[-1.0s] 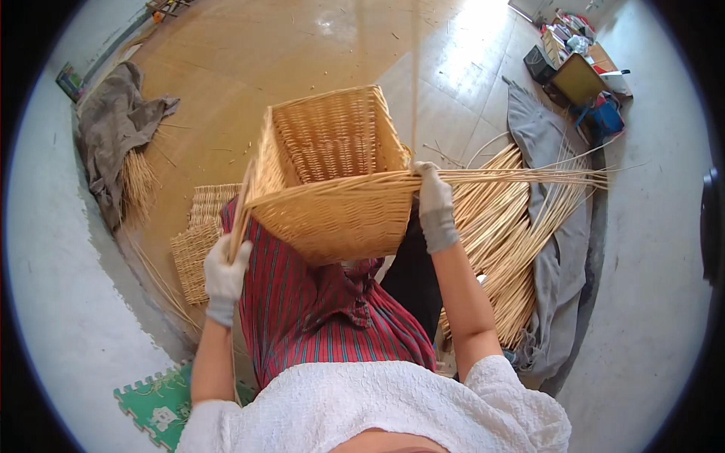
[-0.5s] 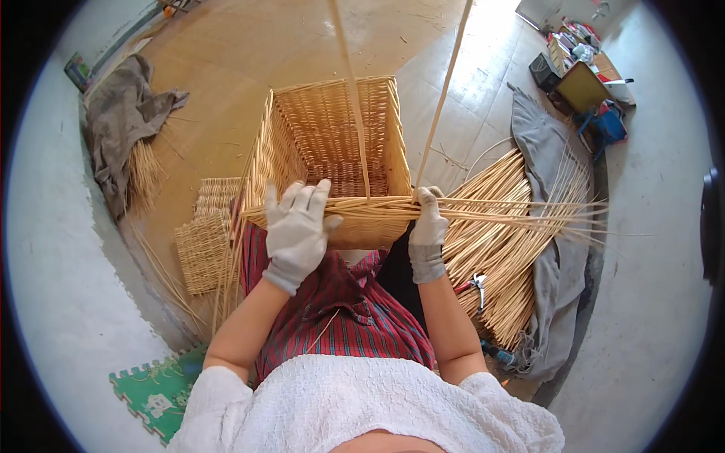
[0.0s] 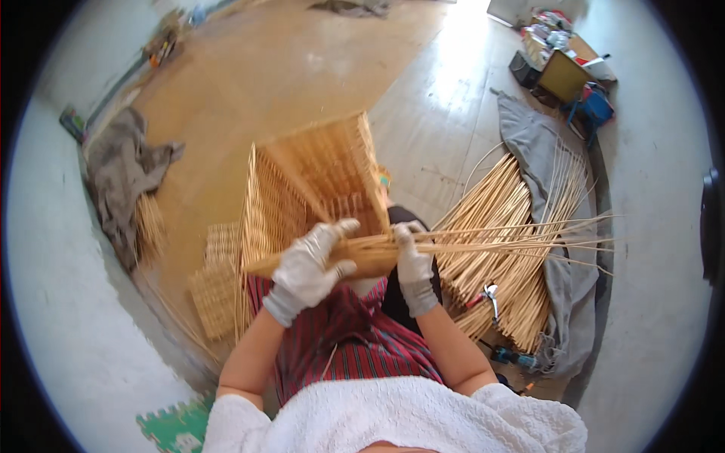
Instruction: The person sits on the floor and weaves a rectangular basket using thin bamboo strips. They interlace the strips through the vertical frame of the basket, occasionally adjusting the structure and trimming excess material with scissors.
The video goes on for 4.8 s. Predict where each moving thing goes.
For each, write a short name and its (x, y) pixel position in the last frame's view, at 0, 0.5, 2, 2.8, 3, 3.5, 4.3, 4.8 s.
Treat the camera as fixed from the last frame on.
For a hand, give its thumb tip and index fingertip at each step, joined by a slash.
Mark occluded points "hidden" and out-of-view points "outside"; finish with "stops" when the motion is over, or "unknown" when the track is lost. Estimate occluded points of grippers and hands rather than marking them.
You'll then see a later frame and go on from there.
rectangular woven basket: (317, 202) (328, 194) (320, 206) (311, 209) (312, 205) (317, 207) (325, 201) (344, 202)
left hand: (347, 260)/(345, 228) (371, 249)/(383, 231) (389, 253)/(389, 237) (396, 248)/(387, 234) (394, 250)/(387, 235) (369, 183)/(377, 175) (364, 189)/(377, 174) (347, 203)/(371, 185)
right hand: (398, 229)/(394, 234) (392, 230)/(391, 231) (424, 267)/(427, 262) (405, 224)/(410, 221) (397, 216)/(403, 215) (399, 221)/(403, 213) (398, 201)/(399, 205) (381, 193)/(386, 200)

